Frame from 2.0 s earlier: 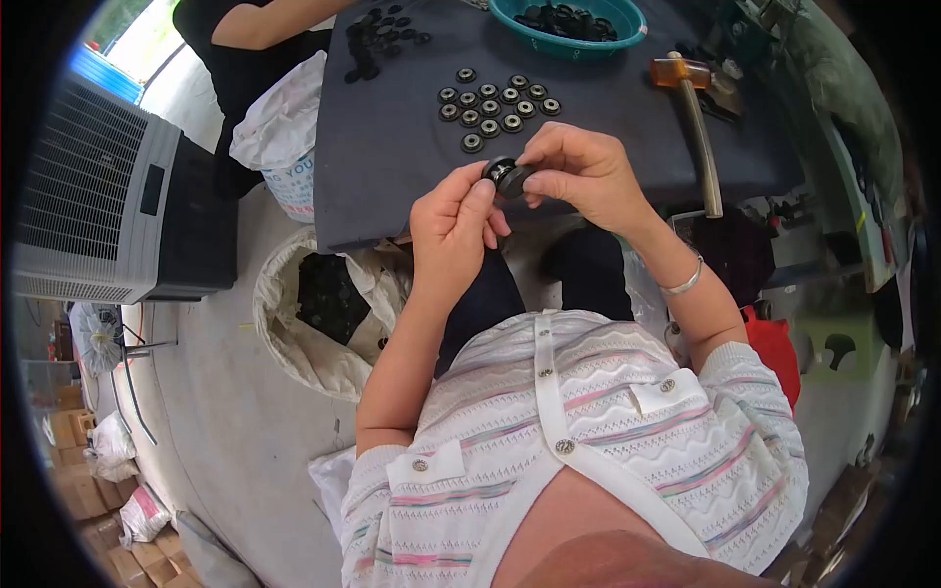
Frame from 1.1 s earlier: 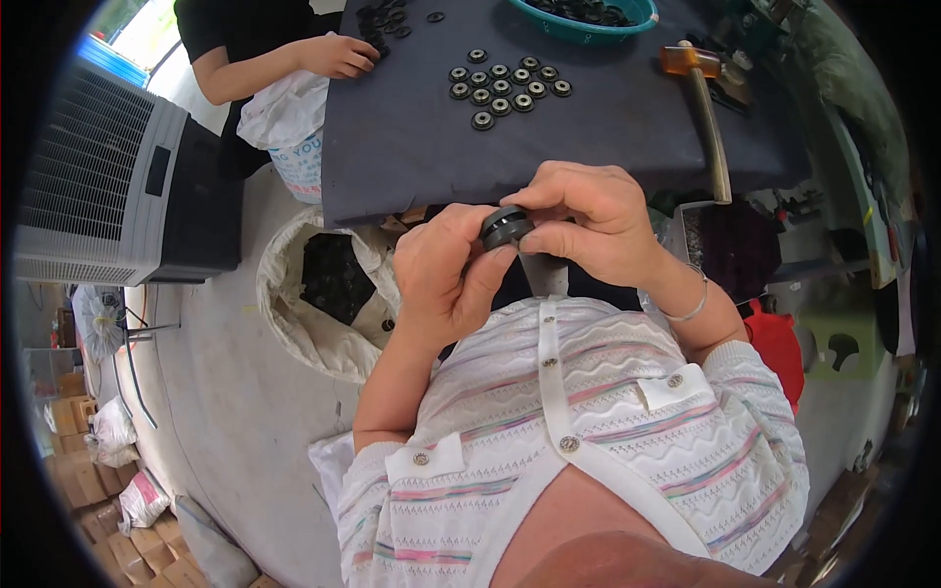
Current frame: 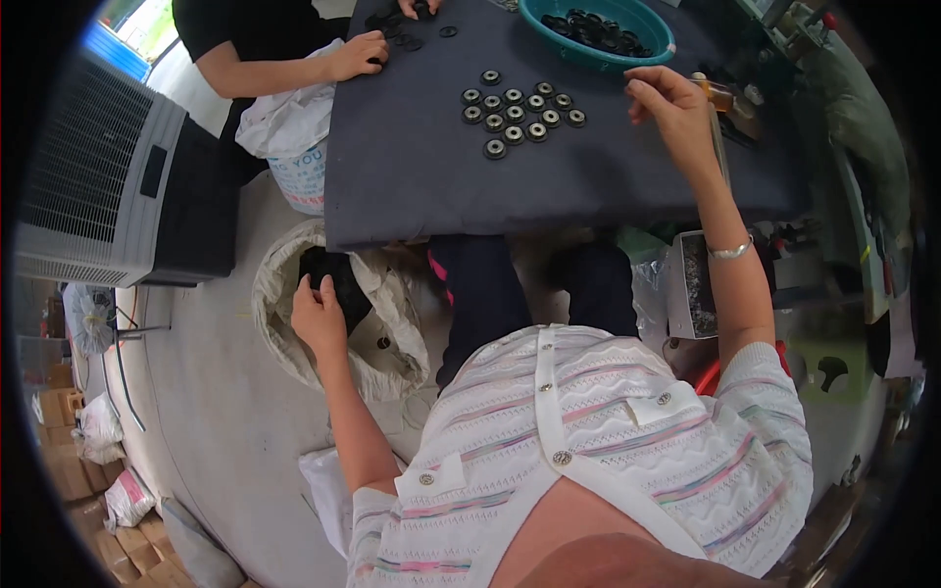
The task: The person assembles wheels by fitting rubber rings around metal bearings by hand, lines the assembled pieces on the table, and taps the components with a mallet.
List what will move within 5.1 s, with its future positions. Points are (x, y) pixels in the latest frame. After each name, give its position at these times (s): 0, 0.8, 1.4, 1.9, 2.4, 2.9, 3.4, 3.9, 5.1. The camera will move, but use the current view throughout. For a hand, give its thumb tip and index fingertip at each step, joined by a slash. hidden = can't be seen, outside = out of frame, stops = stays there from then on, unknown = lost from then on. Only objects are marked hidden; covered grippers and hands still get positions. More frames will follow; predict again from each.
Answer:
black wheel half with metal bearing: (494, 148) (490, 152) (495, 157) (482, 145) (529, 189) (542, 234) (534, 296) (458, 276) hidden
black round wheel cap: hidden hidden hidden (588, 33) (547, 194) (547, 235) (534, 300) (466, 279) hidden
left hand: (321, 282)/(311, 280) (494, 161)/(480, 158) (500, 163)/(489, 161) (490, 150)/(481, 150) (519, 195)/(530, 179) (543, 252)/(543, 225) (535, 308)/(529, 286) (466, 285)/(464, 279) (459, 102)/(454, 100)
right hand: (634, 82)/(624, 73) (584, 38)/(580, 37) (588, 51)/(581, 49) (599, 34)/(595, 30) (564, 196)/(555, 180) (563, 234)/(563, 214) (546, 304)/(534, 270) (479, 279)/(467, 264) (561, 39)/(554, 34)

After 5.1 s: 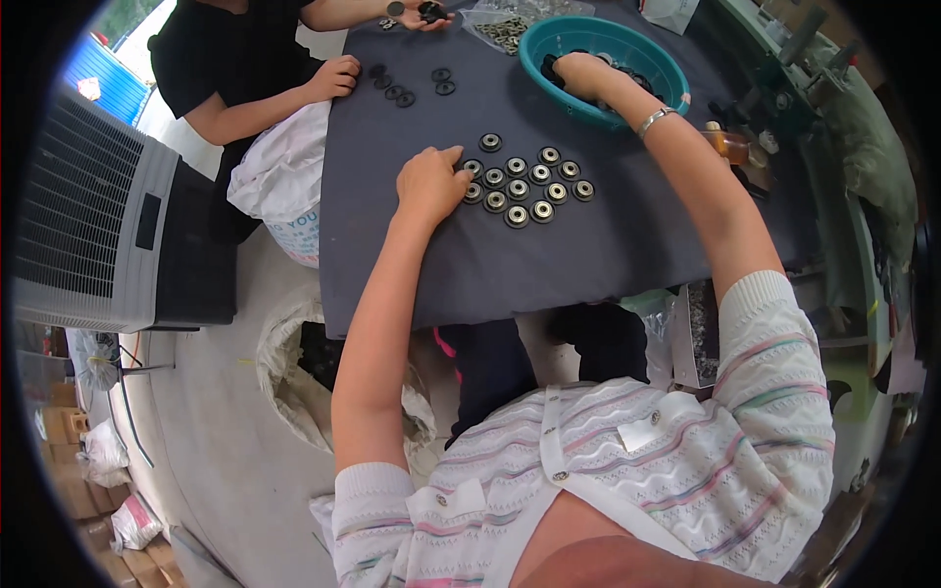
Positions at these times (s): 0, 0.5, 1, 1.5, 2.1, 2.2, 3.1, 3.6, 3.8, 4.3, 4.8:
black wheel half with metal bearing: (472, 169) (470, 174) (543, 290) (569, 368) (546, 444) (546, 448) (365, 355) hidden hidden hidden hidden
black round wheel cap: hidden (562, 77) (558, 290) (569, 343) (545, 424) (545, 429) (366, 353) hidden hidden hidden hidden
black wheel half with metal bearing: (472, 193) (472, 193) (472, 193) (472, 193) (472, 193) (472, 193) (472, 193) (472, 193) (472, 193) (474, 209) (487, 252)
black round wheel cap: hidden hidden hidden hidden hidden hidden hidden hidden hidden (563, 73) (542, 246)
left hand: (464, 170)/(459, 165) (470, 177)/(459, 169) (534, 288)/(537, 265) (540, 355)/(562, 331) (545, 426)/(541, 416) (543, 432)/(539, 422) (359, 354)/(365, 351) (349, 300)/(348, 288) (436, 206)/(437, 191) (474, 211)/(464, 205) (484, 244)/(484, 239)
right hand: (573, 86)/(564, 80) (573, 82)/(564, 74) (576, 289)/(568, 271) (590, 339)/(589, 323) (559, 424)/(551, 398) (558, 430)/(550, 405) (543, 316)/(532, 297) (596, 73)/(587, 64) (568, 70)/(557, 60) (576, 76)/(571, 68) (557, 248)/(544, 230)

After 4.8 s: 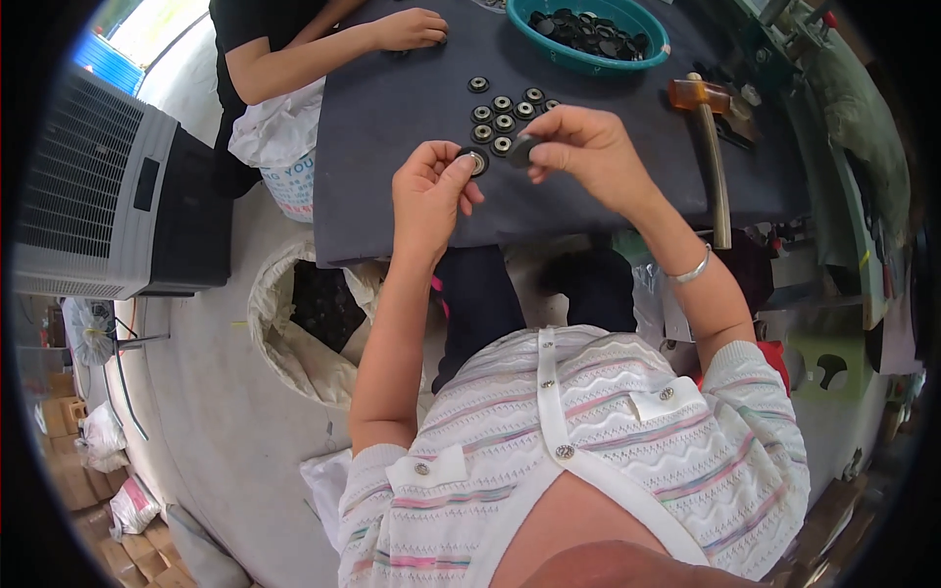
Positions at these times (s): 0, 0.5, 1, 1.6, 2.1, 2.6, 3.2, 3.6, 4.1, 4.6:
black wheel half with metal bearing: (472, 162) (516, 223) (518, 262) (514, 315) (440, 282) hidden hidden hidden hidden hidden
black round wheel cap: (522, 150) (529, 235) (527, 272) (520, 329) (445, 285) hidden hidden hidden hidden hidden
black wheel half with metal bearing: (478, 84) (478, 84) (478, 84) (478, 84) (478, 84) (478, 84) (485, 85) (463, 88) (516, 175) (528, 236)
black round wheel cap: hidden hidden hidden hidden hidden hidden hidden (555, 27) (531, 182) (537, 242)
left hand: (469, 154)/(470, 152) (500, 227)/(518, 214) (524, 289)/(516, 248) (519, 333)/(507, 305) (436, 288)/(430, 267) (308, 273)/(298, 263) (485, 86)/(475, 80) (469, 95)/(462, 92) (504, 185)/(519, 166) (534, 260)/(530, 231)
right hand: (537, 151)/(524, 136) (545, 236)/(544, 219) (545, 276)/(547, 255) (529, 328)/(521, 298) (480, 278)/(458, 246) (599, 26)/(595, 21) (559, 28)/(554, 22) (557, 27)/(553, 18) (544, 182)/(542, 167) (552, 245)/(547, 220)

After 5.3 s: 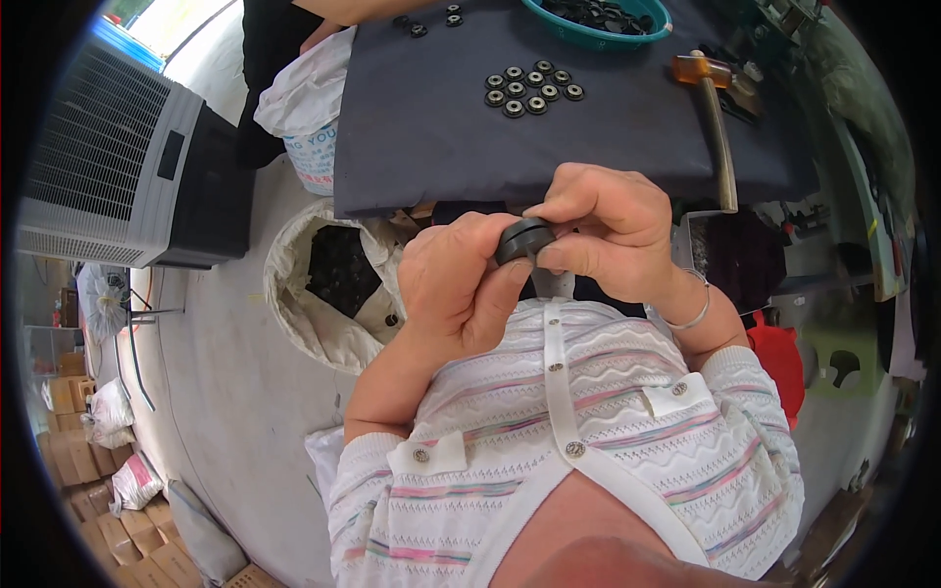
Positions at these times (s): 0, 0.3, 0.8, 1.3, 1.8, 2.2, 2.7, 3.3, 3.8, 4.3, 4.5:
black wheel half with metal bearing: (522, 235) (470, 237) hidden hidden hidden hidden hidden hidden hidden hidden hidden
black round wheel cap: (528, 245) (477, 241) hidden hidden hidden hidden hidden hidden hidden hidden hidden
black wheel half with metal bearing: (494, 81) (494, 81) (494, 81) (494, 81) (497, 87) (487, 89) (528, 130) (515, 188) (516, 250) (326, 273) hidden
black round wheel cap: hidden hidden hidden hidden hidden (542, 55) (541, 138) (522, 200) (523, 257) (329, 275) hidden
left hand: (531, 260)/(522, 228) (485, 249)/(480, 228) (326, 275)/(317, 270) (484, 75)/(482, 69) (503, 91)/(490, 85) (485, 89)/(492, 90) (518, 141)/(530, 124) (525, 211)/(517, 183) (535, 265)/(524, 245) (329, 274)/(331, 272) (317, 255)/(309, 249)
right hand: (537, 256)/(538, 223) (495, 252)/(486, 224) (606, 18)/(600, 13) (563, 11)/(559, 12) (562, 10)/(565, 12) (551, 55)/(540, 42) (555, 138)/(554, 121) (536, 205)/(523, 172) (539, 267)/(532, 237) (595, 85)/(584, 76) (626, 29)/(620, 25)

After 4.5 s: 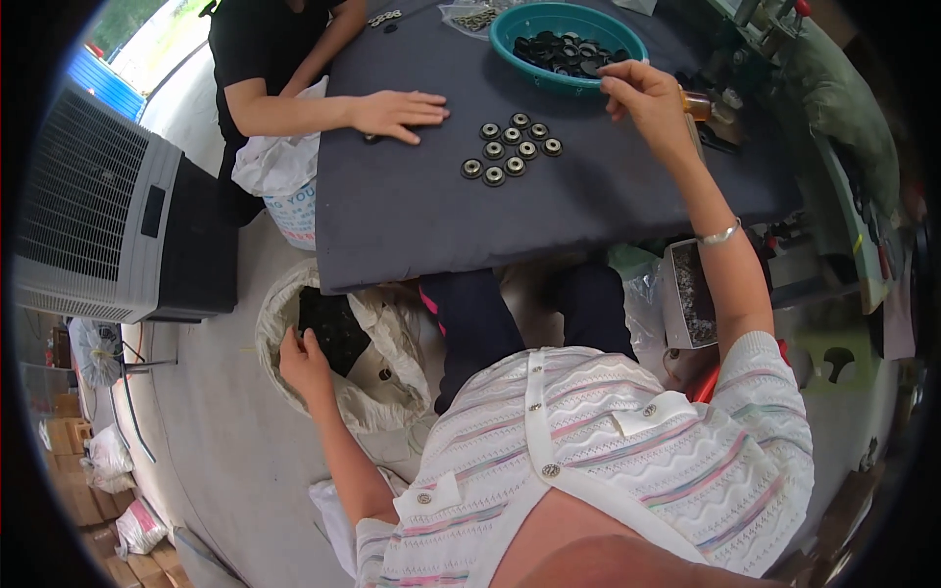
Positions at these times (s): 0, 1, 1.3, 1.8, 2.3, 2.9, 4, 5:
black wheel half with metal bearing: (472, 168) (475, 176) (471, 178) (470, 210) (500, 240) (520, 276) (496, 339) hidden
black round wheel cap: hidden hidden (569, 104) (553, 162) (528, 249) (532, 284) (505, 343) hidden
left hand: (308, 329)/(299, 323) (479, 175)/(463, 171) (477, 182)/(466, 179) (473, 208)/(475, 210) (492, 242)/(502, 232) (504, 284)/(522, 265) (513, 350)/(503, 337) (392, 229)/(392, 219)
right hand: (603, 80)/(596, 75) (538, 56)/(545, 49) (567, 111)/(577, 98) (582, 169)/(582, 157) (541, 247)/(529, 234) (545, 284)/(546, 264) (513, 351)/(506, 325) (551, 48)/(552, 43)

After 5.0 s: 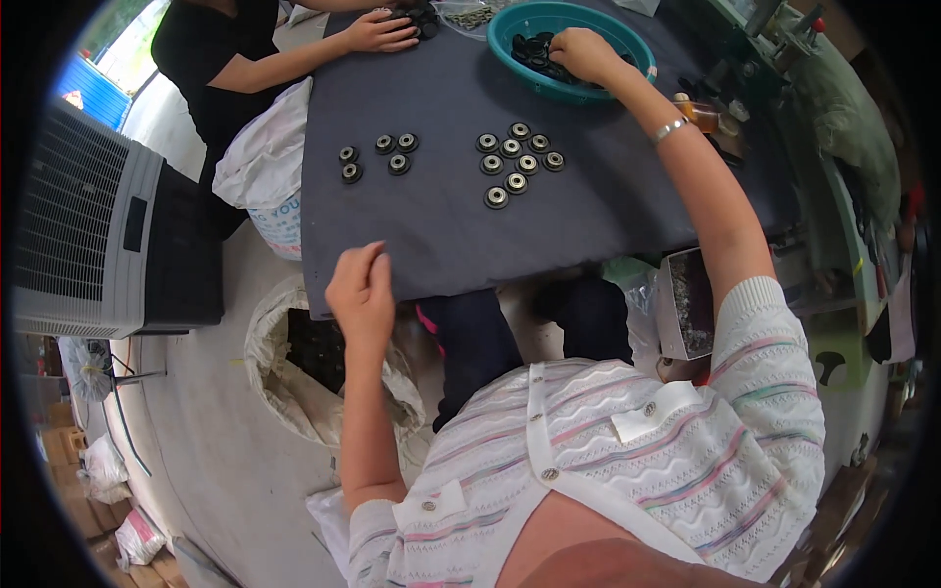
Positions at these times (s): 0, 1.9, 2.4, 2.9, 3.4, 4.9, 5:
black wheel half with metal bearing: (496, 197) (529, 297) (516, 366) (513, 414) (479, 367) (433, 244) (433, 244)
black round wheel cap: hidden (536, 297) (513, 359) (516, 404) (486, 360) (432, 240) (432, 240)
orange-headed mallet with wooden handle: (701, 125) (701, 125) (701, 125) (701, 125) (701, 125) (628, 156) (598, 167)
left hand: (380, 257)/(381, 247) (524, 325)/(527, 295) (529, 397)/(517, 385) (529, 455)/(511, 447) (497, 406)/(477, 401) (408, 231)/(405, 220) (400, 229)/(400, 219)
right hand: (550, 50)/(550, 45) (562, 319)/(558, 300) (546, 401)/(534, 372) (537, 468)/(528, 430) (499, 409)/(486, 389) (641, 236)/(642, 183) (621, 249)/(620, 188)

